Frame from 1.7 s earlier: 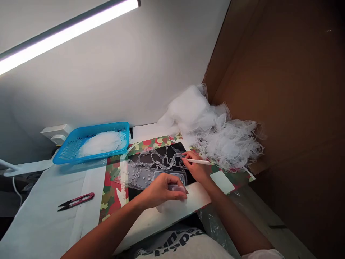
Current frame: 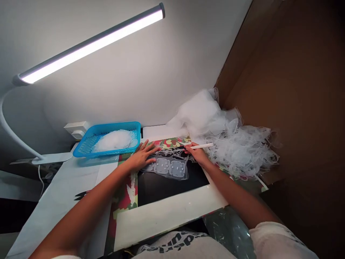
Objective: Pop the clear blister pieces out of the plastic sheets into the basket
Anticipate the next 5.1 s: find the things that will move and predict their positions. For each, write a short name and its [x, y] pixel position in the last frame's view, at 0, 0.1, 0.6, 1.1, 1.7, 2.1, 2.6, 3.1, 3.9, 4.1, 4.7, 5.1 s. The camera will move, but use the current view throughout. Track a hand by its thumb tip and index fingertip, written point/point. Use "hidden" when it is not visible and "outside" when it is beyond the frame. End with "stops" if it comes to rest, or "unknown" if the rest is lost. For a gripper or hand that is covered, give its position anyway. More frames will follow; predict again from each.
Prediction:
white pen-shaped craft knife: [201, 146] [204, 149] [196, 176] [192, 188] [211, 174] [205, 157] [203, 154] [192, 169] [183, 186] [202, 156] [180, 182] [215, 163]
narrow clear blister sheet: [167, 164] [169, 165] [162, 162] [163, 162] [161, 158] [162, 160] [160, 159] [163, 161] stops
clear blister piece: [163, 166] [164, 167] [163, 164] [164, 165] [164, 165] [164, 165] [164, 165] [164, 165] [164, 165] [167, 165] [161, 170] [180, 159]
left hand: [157, 161]/[161, 151] [157, 160]/[161, 150] [172, 193]/[177, 178] [170, 194]/[177, 179] [175, 153]/[181, 168] [184, 171]/[179, 171] [178, 170]/[174, 173] [165, 186]/[169, 175] [163, 190]/[168, 178] [162, 190]/[168, 178] [161, 190]/[166, 181] [166, 185]/[168, 179]
right hand: [186, 146]/[188, 150] [188, 148]/[190, 152] [181, 178]/[184, 181] [180, 178]/[180, 182] [188, 169]/[190, 174] [188, 161]/[192, 166] [191, 157]/[195, 162] [178, 170]/[182, 174] [172, 174]/[171, 177] [189, 153]/[189, 157] [167, 178]/[167, 181] [196, 155]/[199, 163]

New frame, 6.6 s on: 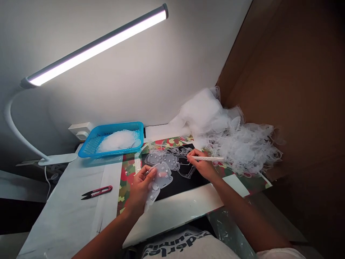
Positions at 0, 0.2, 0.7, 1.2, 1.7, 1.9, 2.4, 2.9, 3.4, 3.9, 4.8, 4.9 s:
white pen-shaped craft knife: [207, 158] [198, 178] [225, 180] [194, 169] [190, 171] [189, 178] [214, 160] [197, 150] [192, 152] [180, 164] [168, 180] [174, 172]
clear blister piece: [153, 193] [153, 192] [122, 143] hidden hidden hidden hidden hidden hidden hidden hidden hidden
clear blister piece: [163, 174] [164, 174] [128, 137] hidden hidden hidden hidden hidden hidden hidden hidden hidden
clear blister piece: [170, 160] [170, 160] [175, 166] [174, 163] [174, 163] [174, 163] [184, 155] [175, 171] [172, 172] hidden hidden hidden
clear blister piece: [155, 158] [155, 158] [161, 164] stops
left hand: [158, 169]/[153, 175] [158, 169]/[155, 175] [122, 126]/[122, 132] [175, 187]/[176, 174] [173, 186]/[176, 174] [172, 186]/[176, 175] [173, 171]/[175, 171] [178, 167]/[175, 166] [172, 168]/[168, 173] [156, 180]/[159, 171] [155, 182]/[159, 173] [155, 183]/[159, 173]
right hand: [188, 157]/[191, 161] [182, 170]/[184, 173] [205, 173]/[207, 175] [180, 171]/[183, 174] [179, 172]/[182, 176] [178, 172]/[177, 175] [195, 155]/[197, 160] [182, 156]/[186, 160] [180, 158]/[184, 161] [168, 165]/[171, 168] [160, 171]/[160, 175] [166, 164]/[165, 166]

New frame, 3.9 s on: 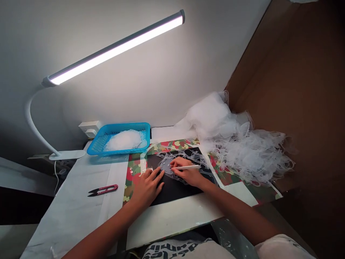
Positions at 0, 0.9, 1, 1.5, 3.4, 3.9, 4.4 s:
white pen-shaped craft knife: [187, 167] [174, 183] [179, 175] [202, 172] [311, 133] [233, 117] [318, 108]
narrow clear blister sheet: [182, 161] [182, 162] [182, 161] [182, 161] [272, 143] hidden hidden
clear blister piece: [168, 166] [168, 166] [165, 164] [169, 162] [136, 139] hidden hidden
left hand: [161, 182]/[164, 172] [159, 184]/[164, 174] [159, 184]/[164, 174] [163, 163]/[167, 175] [135, 136]/[134, 142] [143, 125]/[142, 125] [203, 120]/[205, 123]
right hand: [174, 167]/[177, 171] [166, 173]/[165, 176] [172, 166]/[170, 168] [179, 169]/[181, 174] [278, 124]/[274, 126] [237, 110]/[236, 115] [296, 106]/[286, 122]

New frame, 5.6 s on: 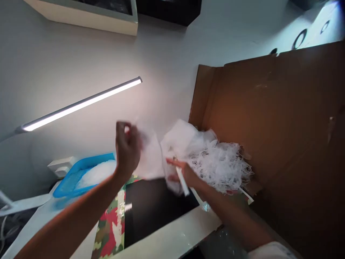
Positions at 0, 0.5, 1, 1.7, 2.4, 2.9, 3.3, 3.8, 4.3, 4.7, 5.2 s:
white pen-shaped craft knife: [182, 180] outside [220, 196] [181, 165] [201, 219] [207, 221] [218, 247] [202, 176] [190, 185] [189, 187] [190, 192]
large clear blister sheet: [153, 155] [132, 257] [147, 222] [158, 199] [157, 196] [157, 204] [155, 222] [159, 223] [158, 221] stops
left hand: [135, 127]/[133, 132] outside unknown
right hand: [167, 179]/[164, 162] outside/[150, 230] [187, 182]/[189, 183] [175, 161]/[175, 159] [191, 215]/[190, 208] [195, 210]/[193, 211] [197, 247]/[199, 251] [191, 172]/[183, 177] [179, 190]/[182, 193] [179, 192]/[180, 194] [178, 194]/[179, 198]

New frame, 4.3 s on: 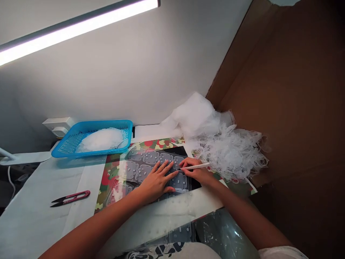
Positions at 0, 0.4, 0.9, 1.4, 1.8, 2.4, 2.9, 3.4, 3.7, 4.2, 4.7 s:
white pen-shaped craft knife: [196, 166] [194, 168] [194, 173] [214, 158] [200, 149] [195, 147] [188, 160] [178, 164] [175, 174] [199, 154] [190, 153]
clear blister piece: [180, 162] [180, 162] [180, 162] [189, 152] [176, 165] [171, 164] [160, 170] hidden hidden hidden hidden
clear blister piece: hidden hidden hidden hidden hidden hidden hidden [164, 159] [164, 159] [174, 152] [166, 163]
left hand: [176, 191]/[179, 172] [175, 191]/[179, 174] [175, 191]/[178, 174] [178, 170]/[178, 166] [179, 162]/[176, 162] [172, 162]/[168, 165] [161, 162]/[162, 162] [160, 181]/[164, 170] [160, 180]/[165, 170] [162, 152]/[165, 161] [167, 160]/[167, 161]
right hand: [183, 169]/[185, 172] [182, 170]/[183, 173] [181, 172]/[181, 176] [198, 153]/[199, 158] [184, 155]/[190, 158] [185, 152]/[189, 155] [174, 161]/[177, 165] [167, 166]/[170, 170] [167, 168]/[166, 169] [181, 152]/[184, 157] unknown

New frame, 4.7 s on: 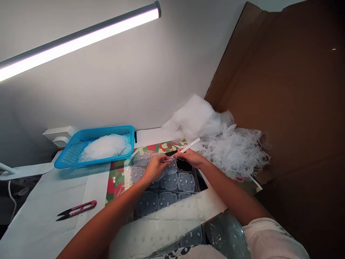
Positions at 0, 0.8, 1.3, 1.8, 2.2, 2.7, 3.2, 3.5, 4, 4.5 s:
white pen-shaped craft knife: [195, 155] [182, 154] [167, 162] [165, 172] [187, 149] [172, 146] [172, 145] [165, 151] [150, 163] [170, 144]
clear blister piece: [171, 166] [120, 143] hidden hidden hidden hidden hidden hidden hidden hidden
clear blister piece: hidden [155, 161] [155, 161] [155, 161] [165, 151] [155, 163] [152, 162] hidden hidden hidden
left hand: [172, 163]/[171, 164] [122, 132]/[120, 136] [151, 182]/[152, 171] [150, 182]/[152, 171] [151, 158]/[154, 164] [158, 161]/[157, 158] [150, 161]/[147, 165] [136, 175]/[138, 168] [138, 181]/[139, 171] [136, 181]/[139, 172]

